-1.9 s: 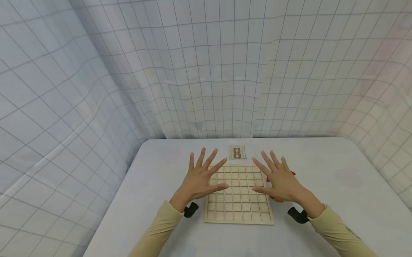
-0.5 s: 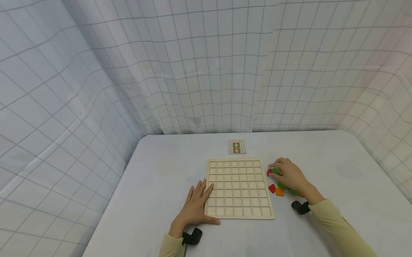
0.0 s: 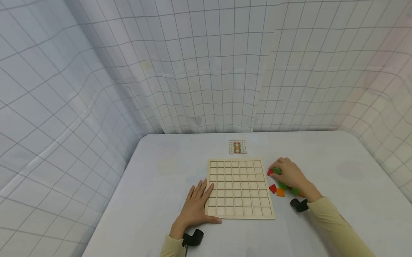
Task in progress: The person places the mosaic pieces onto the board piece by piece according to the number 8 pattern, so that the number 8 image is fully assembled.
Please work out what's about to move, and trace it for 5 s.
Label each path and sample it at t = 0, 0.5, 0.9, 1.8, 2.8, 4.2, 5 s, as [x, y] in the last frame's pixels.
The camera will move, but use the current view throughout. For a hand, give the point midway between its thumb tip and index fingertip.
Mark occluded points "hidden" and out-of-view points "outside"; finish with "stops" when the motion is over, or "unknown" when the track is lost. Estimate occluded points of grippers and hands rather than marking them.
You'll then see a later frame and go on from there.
red quarter-circle tile: [270, 172] [270, 172] [270, 169] [242, 166] [229, 170] stops
right hand: [263, 173] [264, 174] [261, 170] [236, 166] [223, 168] [234, 165] [277, 157]

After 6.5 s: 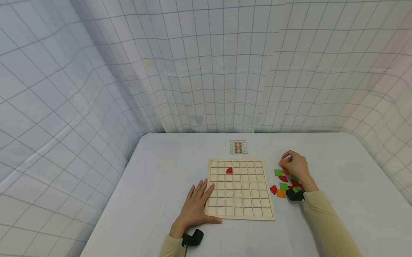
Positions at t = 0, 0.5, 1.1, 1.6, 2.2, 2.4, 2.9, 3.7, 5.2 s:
orange square tile: [284, 161] [274, 159] [254, 164] [243, 165] [236, 169] stops
right hand: [274, 161] [265, 161] [245, 165] [235, 167] [230, 168] [230, 168] [230, 168] [233, 168] [285, 167]

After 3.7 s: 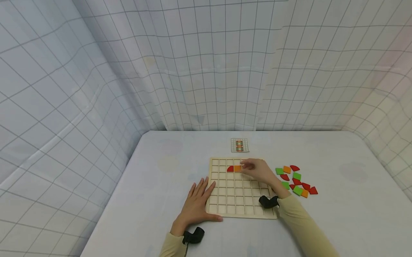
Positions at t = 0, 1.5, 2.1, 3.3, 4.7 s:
red quarter-circle tile: [295, 168] [294, 168] [294, 168] [296, 168] [256, 167]
right hand: [234, 167] [287, 166] [286, 167] [286, 169] [249, 165]

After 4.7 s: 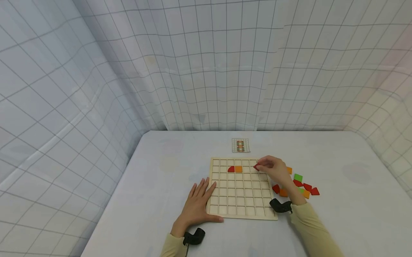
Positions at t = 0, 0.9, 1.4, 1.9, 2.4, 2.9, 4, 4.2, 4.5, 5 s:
red quarter-circle tile: [257, 167] [246, 168] stops
right hand: [250, 165] [238, 167] [238, 169] [246, 170] [266, 169] [239, 170] [238, 168] [238, 169] [238, 169] [253, 168]

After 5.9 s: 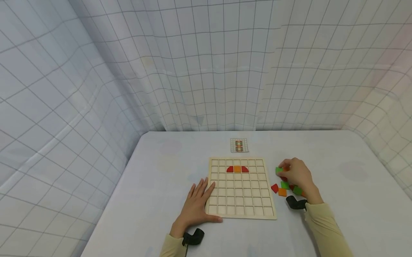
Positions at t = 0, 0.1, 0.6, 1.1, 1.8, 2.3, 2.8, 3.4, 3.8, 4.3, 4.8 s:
green square tile: [279, 171] [279, 170] [253, 171] [232, 175] stops
red quarter-circle tile: [275, 188] [275, 188] [275, 188] [275, 188] [275, 188] [275, 188] [275, 188] [274, 187] [275, 186] [273, 178] [246, 180]
right hand: [272, 171] [271, 170] [248, 169] [227, 172] [224, 174] [226, 176] [249, 177] [266, 189] [267, 188] [262, 181] [239, 179]

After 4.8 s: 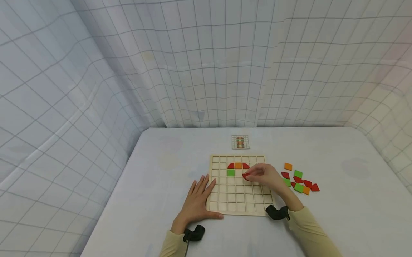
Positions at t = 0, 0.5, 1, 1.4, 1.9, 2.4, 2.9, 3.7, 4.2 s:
red quarter-circle tile: [247, 177] [232, 178] stops
orange square tile: [288, 166] [288, 166] [288, 166] [288, 166] [288, 166] [288, 166] [288, 166] [265, 167] [241, 179]
right hand: [240, 176] [227, 178] [226, 179] [227, 179] [239, 173] [275, 162] [281, 166] [260, 165] [235, 176]

